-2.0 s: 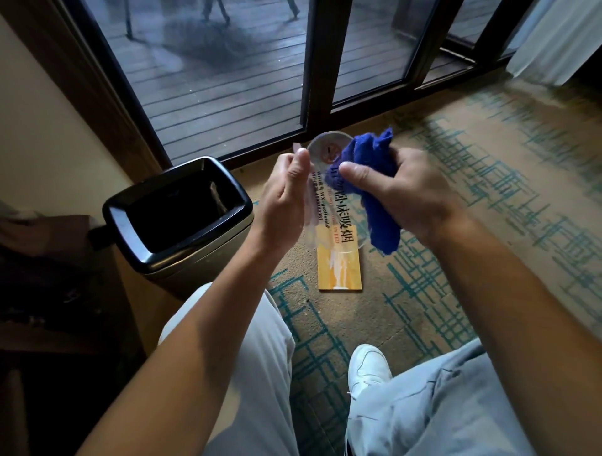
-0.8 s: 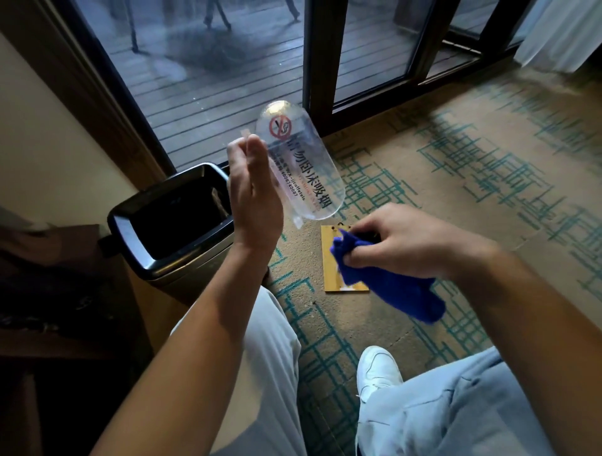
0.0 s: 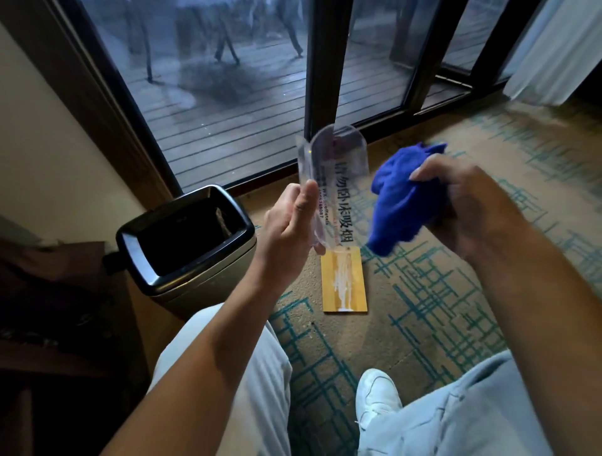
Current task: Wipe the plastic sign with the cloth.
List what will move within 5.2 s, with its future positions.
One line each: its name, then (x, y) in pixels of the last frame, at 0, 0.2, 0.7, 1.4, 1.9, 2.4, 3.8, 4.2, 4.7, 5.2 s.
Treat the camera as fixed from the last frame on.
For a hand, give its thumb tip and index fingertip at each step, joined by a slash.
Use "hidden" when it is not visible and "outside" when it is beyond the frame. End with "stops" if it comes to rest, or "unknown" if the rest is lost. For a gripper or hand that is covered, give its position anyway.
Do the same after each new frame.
clear plastic no-smoking sign: (336, 188) (352, 202) (339, 183) (335, 200) (326, 215) (359, 252) (344, 242) (336, 228) (332, 234) (339, 235)
blue cloth: (404, 196) (393, 165) (362, 197) (349, 169) (345, 261) (399, 248) (367, 215) (359, 233) (351, 265) (352, 293)
left hand: (311, 183)/(318, 205) (327, 193)/(327, 217) (313, 181)/(323, 201) (322, 186)/(318, 212) (313, 207)/(309, 229) (343, 240)/(353, 266) (337, 222)/(349, 234) (328, 210)/(329, 215) (322, 217)/(317, 235) (327, 221)/(323, 241)
right hand: (411, 174)/(389, 167) (413, 149)/(403, 139) (378, 174)/(362, 170) (344, 190)/(347, 153) (355, 276)/(346, 260) (390, 211)/(385, 230) (377, 204)/(354, 201) (364, 222)/(353, 216) (353, 251)/(345, 244) (357, 275)/(353, 266)

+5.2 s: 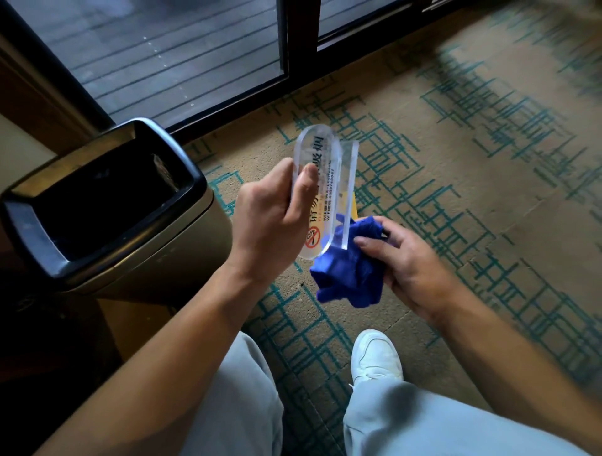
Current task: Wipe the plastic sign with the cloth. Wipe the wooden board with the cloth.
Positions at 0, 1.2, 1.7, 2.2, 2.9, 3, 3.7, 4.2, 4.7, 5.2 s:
clear plastic no-smoking sign: (325, 192) (327, 229) (307, 236) (287, 236) (281, 235) (287, 250) stops
blue cloth: (348, 265) (361, 165) (402, 212) (399, 266) (406, 278) (410, 275) (424, 283) (453, 274) (587, 194) (520, 115)
wooden clipboard: (342, 214) (342, 214) (342, 214) (342, 214) (342, 214) (342, 214) (346, 226) (379, 214) (510, 118) (324, 186)
left hand: (307, 164)/(303, 198) (334, 205)/(315, 221) (310, 208)/(307, 228) (287, 213)/(279, 230) (282, 211)/(266, 217) (291, 203)/(278, 203) (311, 202)/(313, 214) (335, 183)/(343, 191) (366, 83)/(381, 82) (224, 137)/(296, 125)
right hand: (354, 242)/(349, 228) (353, 147)/(346, 143) (390, 194)/(382, 195) (393, 255)/(387, 240) (400, 273)/(403, 255) (403, 269)/(408, 252) (421, 275)/(421, 260) (456, 266)/(445, 259) (535, 122)/(523, 122) (524, 70)/(514, 36)

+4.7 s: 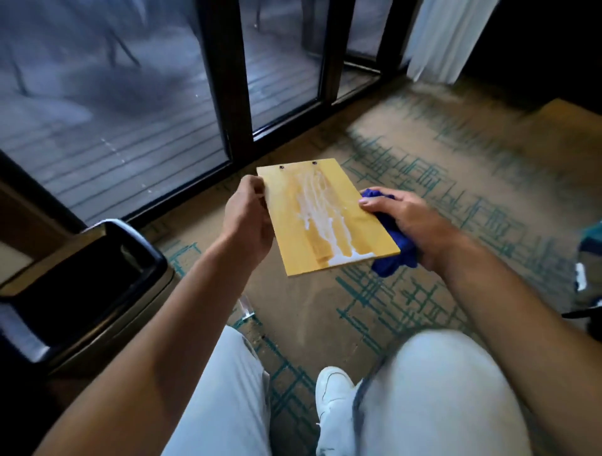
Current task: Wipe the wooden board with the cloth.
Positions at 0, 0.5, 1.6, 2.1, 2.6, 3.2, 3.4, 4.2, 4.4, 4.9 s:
blue cloth: (395, 240) (330, 212) (215, 381) (228, 286) (213, 314) (209, 217) (199, 223) (233, 318) (227, 279) (182, 369)
wooden clipboard: (325, 214) (224, 264) (199, 329) (228, 349) (182, 292) (211, 286) (213, 306) (188, 323) (207, 336) (146, 313)
left hand: (267, 188)/(273, 189) (174, 238)/(218, 226) (170, 316)/(252, 313) (190, 312)/(240, 286) (149, 267)/(243, 254) (172, 234)/(239, 209) (176, 251)/(230, 220) (150, 288)/(208, 259) (160, 288)/(224, 259) (116, 275)/(194, 313)
right hand: (361, 203)/(354, 204) (317, 197)/(322, 174) (226, 427)/(222, 372) (240, 312)/(221, 283) (240, 348)/(211, 314) (234, 245)/(206, 208) (221, 250)/(198, 214) (265, 286)/(240, 252) (250, 267)/(236, 224) (242, 401)/(180, 375)

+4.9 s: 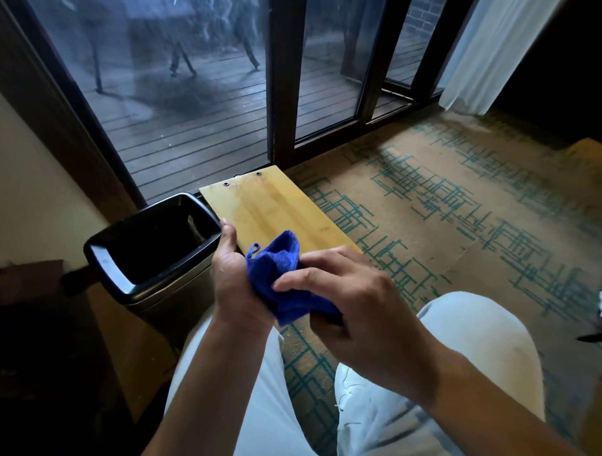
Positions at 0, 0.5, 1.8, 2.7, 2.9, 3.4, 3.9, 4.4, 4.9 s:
blue cloth: (282, 278) (323, 177) (246, 257) (360, 236) (364, 214) (370, 225) (372, 259) (378, 282) (375, 305)
wooden clipboard: (275, 226) (313, 261) (281, 228) (278, 238) (292, 254) (302, 245) (316, 233) (340, 251) (343, 285)
left hand: (229, 215)/(284, 248) (280, 236)/(286, 222) (219, 212)/(249, 230) (227, 207)/(255, 207) (244, 221)/(266, 221) (268, 227)/(286, 233) (288, 214)/(298, 213) (281, 246)/(273, 236) (280, 282)/(269, 287)
right hand: (321, 309)/(282, 281) (329, 184)/(320, 152) (258, 291)/(233, 273) (356, 203)/(341, 208) (358, 183)/(352, 173) (357, 188)/(351, 185) (346, 230)/(342, 232) (365, 258)/(362, 258) (359, 288)/(358, 287)

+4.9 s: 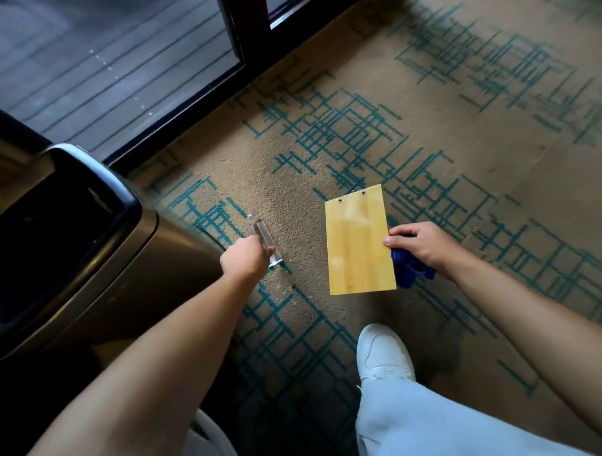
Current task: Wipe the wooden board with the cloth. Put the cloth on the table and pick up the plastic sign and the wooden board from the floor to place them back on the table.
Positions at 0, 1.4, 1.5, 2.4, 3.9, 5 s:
blue cloth: (409, 267) (389, 244) (388, 245) (369, 166) (349, 239) hidden
wooden clipboard: (359, 241) (336, 229) (336, 230) (318, 239) stops
left hand: (271, 246)/(258, 253) (265, 239)/(271, 248) (265, 238)/(270, 248) (364, 177)/(366, 182) (344, 248)/(362, 183) unknown
right hand: (383, 243)/(381, 242) (356, 222)/(364, 225) (356, 224)/(365, 226) (382, 146)/(384, 119) (367, 238)/(364, 207) unknown

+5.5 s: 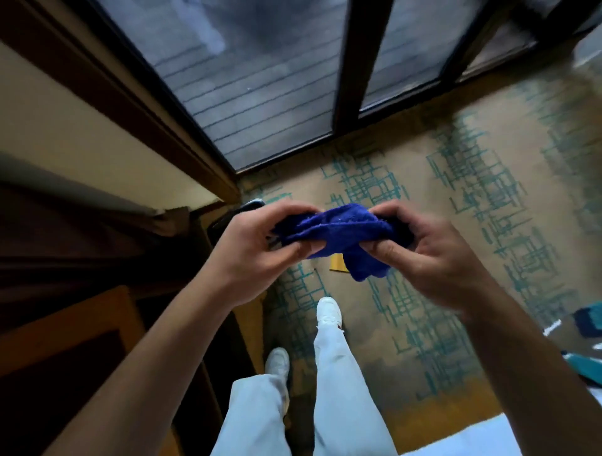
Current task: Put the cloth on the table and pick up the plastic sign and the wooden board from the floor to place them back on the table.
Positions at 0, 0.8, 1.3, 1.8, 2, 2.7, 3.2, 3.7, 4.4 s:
blue cloth: (343, 235) (53, 341) outside outside (20, 395) (27, 386) (14, 378) outside hidden
left hand: (322, 245)/(325, 211) (72, 447)/outside (95, 429)/(36, 444) (97, 425)/(34, 443) (103, 421)/(34, 439) (101, 421)/(32, 442) (100, 422)/(33, 441) (84, 425)/(44, 438) (268, 295)/(254, 272)
right hand: (368, 242)/(358, 225) (52, 331)/(45, 327) outside outside outside (15, 373)/(24, 349) outside (4, 356)/outside (336, 273)/(349, 241)

